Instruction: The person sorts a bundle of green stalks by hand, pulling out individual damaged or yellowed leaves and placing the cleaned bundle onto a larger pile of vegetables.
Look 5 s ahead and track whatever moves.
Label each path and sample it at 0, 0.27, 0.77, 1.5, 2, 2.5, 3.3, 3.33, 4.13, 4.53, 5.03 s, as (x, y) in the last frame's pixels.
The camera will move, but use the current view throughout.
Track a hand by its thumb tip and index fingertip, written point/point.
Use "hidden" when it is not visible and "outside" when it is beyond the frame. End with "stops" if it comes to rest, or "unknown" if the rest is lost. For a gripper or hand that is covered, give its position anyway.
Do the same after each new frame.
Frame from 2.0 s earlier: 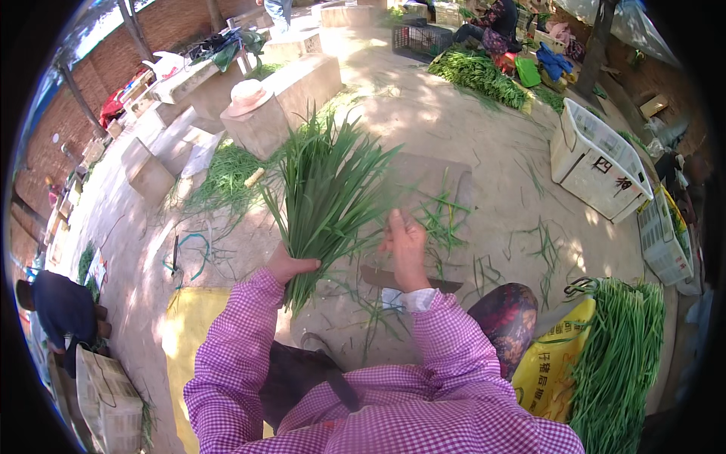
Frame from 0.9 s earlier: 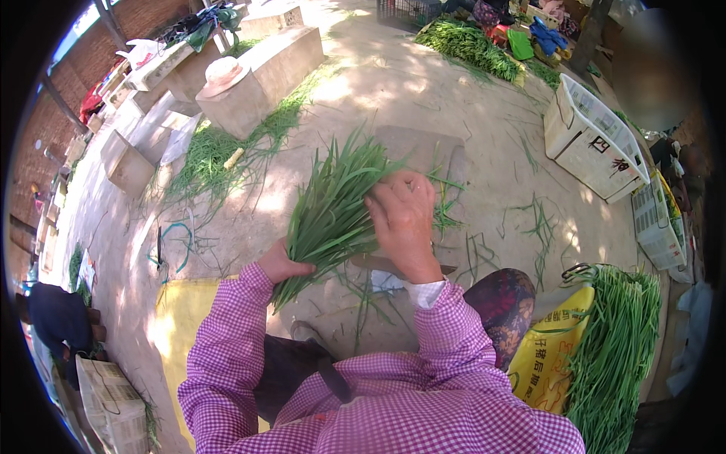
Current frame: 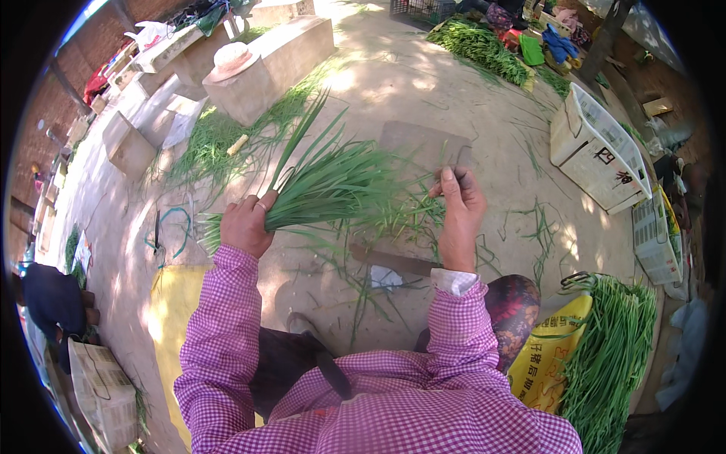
bundle of green chives: (309, 195) (311, 197) (310, 197) (313, 207) (304, 204) (303, 205) (298, 206) (298, 207) (305, 215) (239, 199) (166, 361)
left hand: (271, 220)/(275, 193) (275, 222)/(277, 195) (275, 223)/(277, 196) (266, 225)/(279, 199) (264, 216)/(279, 195) (268, 213)/(281, 198) (260, 214)/(274, 200) (261, 214)/(275, 200) (265, 220)/(278, 207) (207, 222)/(208, 197) (184, 359)/(171, 367)
right hand: (437, 178)/(436, 175) (376, 202)/(382, 190) (439, 175)/(433, 178) (454, 172)/(447, 173) (361, 212)/(367, 218) (360, 214)/(360, 211) (375, 198)/(381, 198) (376, 196)/(381, 199) (421, 180)/(414, 187) (410, 185)/(405, 198) (350, 239)/(355, 250)

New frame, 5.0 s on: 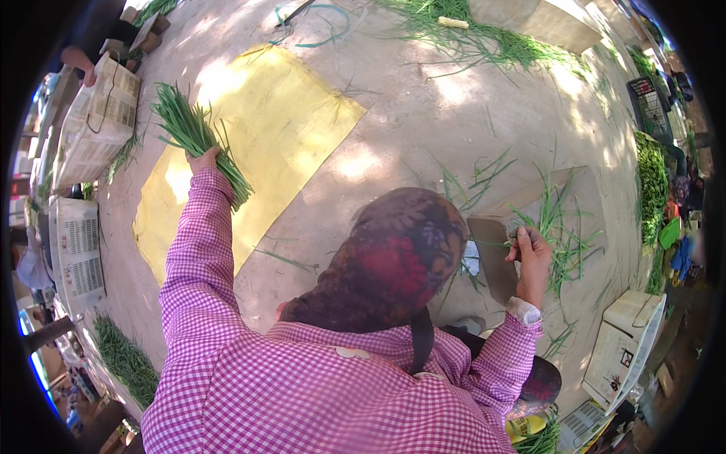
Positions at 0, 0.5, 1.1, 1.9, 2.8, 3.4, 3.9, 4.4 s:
bundle of green chives: (198, 138) (232, 185) (234, 189) (230, 183) (250, 181) (250, 181) hidden hidden
left hand: (219, 149)/(194, 146) (234, 196)/(213, 208) (255, 252)/(245, 240) (290, 208)/(286, 192) (292, 206)/(295, 192) (340, 167)/(346, 159) (388, 149)/(393, 144) (403, 118)/(407, 115)
right hand: (521, 229)/(514, 239) (475, 245)/(471, 236) (471, 266)/(471, 256) (459, 277)/(460, 265) (442, 286)/(446, 276) (506, 384)/(526, 379) (522, 453)/outside (516, 448)/outside

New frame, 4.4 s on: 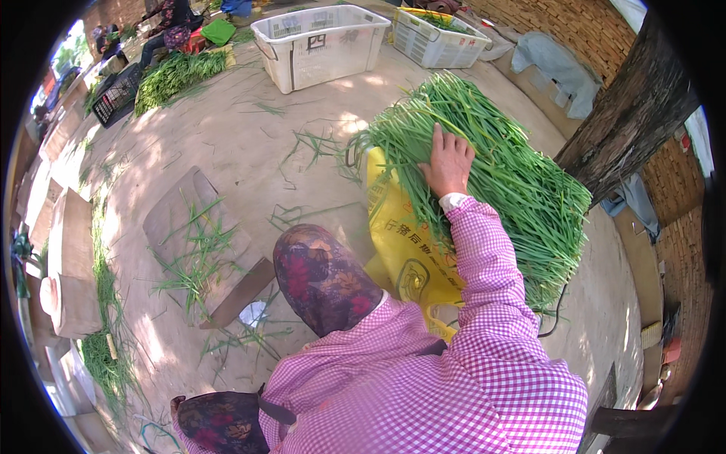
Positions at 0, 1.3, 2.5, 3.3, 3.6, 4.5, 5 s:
bundle of green chives: (437, 170) (417, 166) (397, 143) (388, 147) (389, 148) (363, 146) (190, 199)
left hand: (187, 391)/(185, 386) (388, 151)/(372, 148) (397, 152)/(392, 136) (384, 154)/(387, 147) (385, 154)/(384, 145) (263, 133)/(269, 130) (125, 250)/(127, 247)
right hand: (425, 164)/(441, 123) (414, 194)/(410, 160) (409, 150)/(408, 115) (390, 162)/(382, 132) (400, 145)/(397, 125) (477, 88)/(483, 66) (422, 143)/(429, 116)

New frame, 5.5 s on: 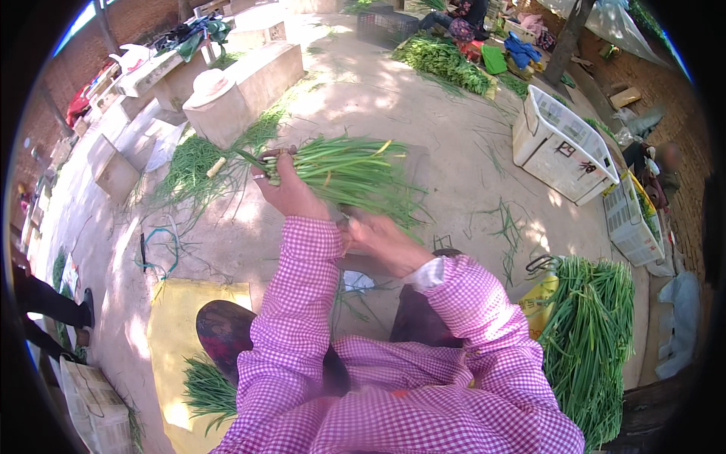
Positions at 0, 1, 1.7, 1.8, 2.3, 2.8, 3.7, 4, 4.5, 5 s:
bundle of green chives: (338, 170) (331, 173) (294, 204) (278, 207) (229, 220) (235, 219) (245, 205) (229, 202) (211, 198) (236, 195)
left hand: (284, 154)/(268, 150) (336, 217)/(332, 193) (299, 192)/(295, 178) (280, 191)/(280, 181) (181, 196)/(191, 197) (186, 204)/(198, 200) (196, 195)/(201, 192) (181, 197)/(188, 194) (164, 210)/(173, 202) (183, 207)/(196, 197)
right hand: (359, 215)/(344, 212) (328, 199)/(332, 186) (322, 215)/(323, 208) (329, 202)/(327, 205) (393, 181)/(388, 188) (292, 218)/(286, 215) (295, 209)/(297, 219) (301, 211)/(305, 221) (358, 187)/(357, 191) (299, 212)/(292, 209)

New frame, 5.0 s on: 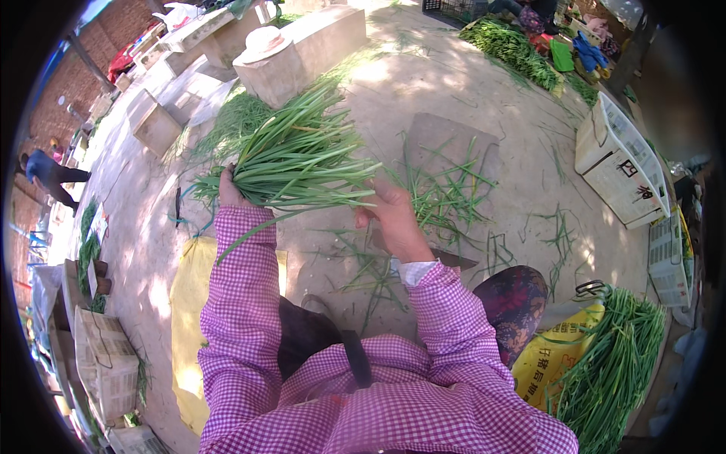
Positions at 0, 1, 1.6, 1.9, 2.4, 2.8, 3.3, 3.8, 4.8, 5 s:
bundle of green chives: (289, 159) (277, 175) (300, 185) (285, 173) (287, 177) (297, 190) (283, 183) (278, 177) (274, 171) (271, 165)
left hand: (227, 166)/(243, 157) (222, 165)/(228, 162) (239, 165)/(247, 162) (228, 171)/(235, 167) (228, 170)/(235, 164) (236, 165)/(242, 163) (227, 169)/(235, 164) (215, 169)/(222, 164) (214, 173)/(219, 168) (212, 174)/(218, 169)
right hand: (366, 191)/(357, 187) (470, 161)/(455, 169) (387, 173)/(385, 167) (417, 168)/(417, 160) (422, 166)/(414, 161) (385, 181)/(379, 168) (394, 179)/(388, 178) (359, 206)/(361, 203) (360, 199)/(354, 189) (355, 187)/(349, 184)

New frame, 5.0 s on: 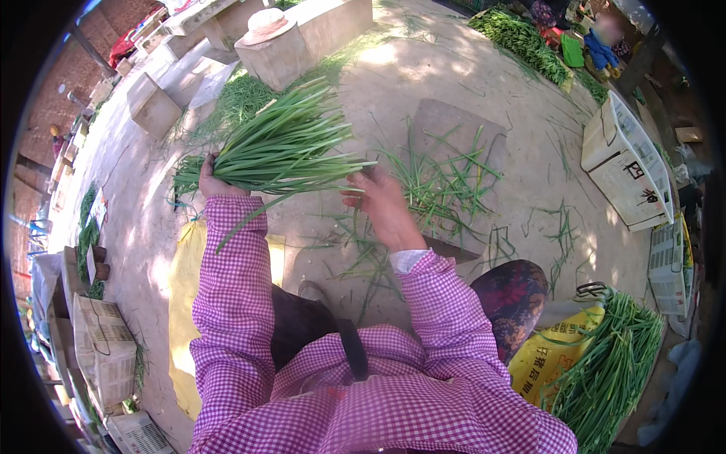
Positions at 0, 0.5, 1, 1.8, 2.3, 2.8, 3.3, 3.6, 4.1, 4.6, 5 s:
bundle of green chives: (272, 148) (286, 155) (285, 155) (291, 175) (275, 165) (282, 166) (270, 163) (281, 169) (278, 166) (279, 168) (294, 178)
left hand: (211, 156)/(217, 151) (228, 143)/(236, 138) (228, 146)/(234, 137) (230, 139)/(239, 136) (216, 141)/(223, 137) (228, 139)/(234, 135) (208, 141)/(217, 138) (227, 139)/(236, 137) (216, 147)/(225, 142) (219, 148)/(227, 145) (228, 145)/(237, 143)
right hand: (359, 173)/(352, 170) (393, 154)/(384, 154) (429, 152)/(421, 151) (397, 168)/(392, 167) (389, 160)/(382, 161) (359, 175)/(360, 167) (431, 159)/(435, 152) (379, 162)/(389, 149) (433, 152)/(427, 149) (436, 151)/(422, 155) (378, 167)/(369, 164)

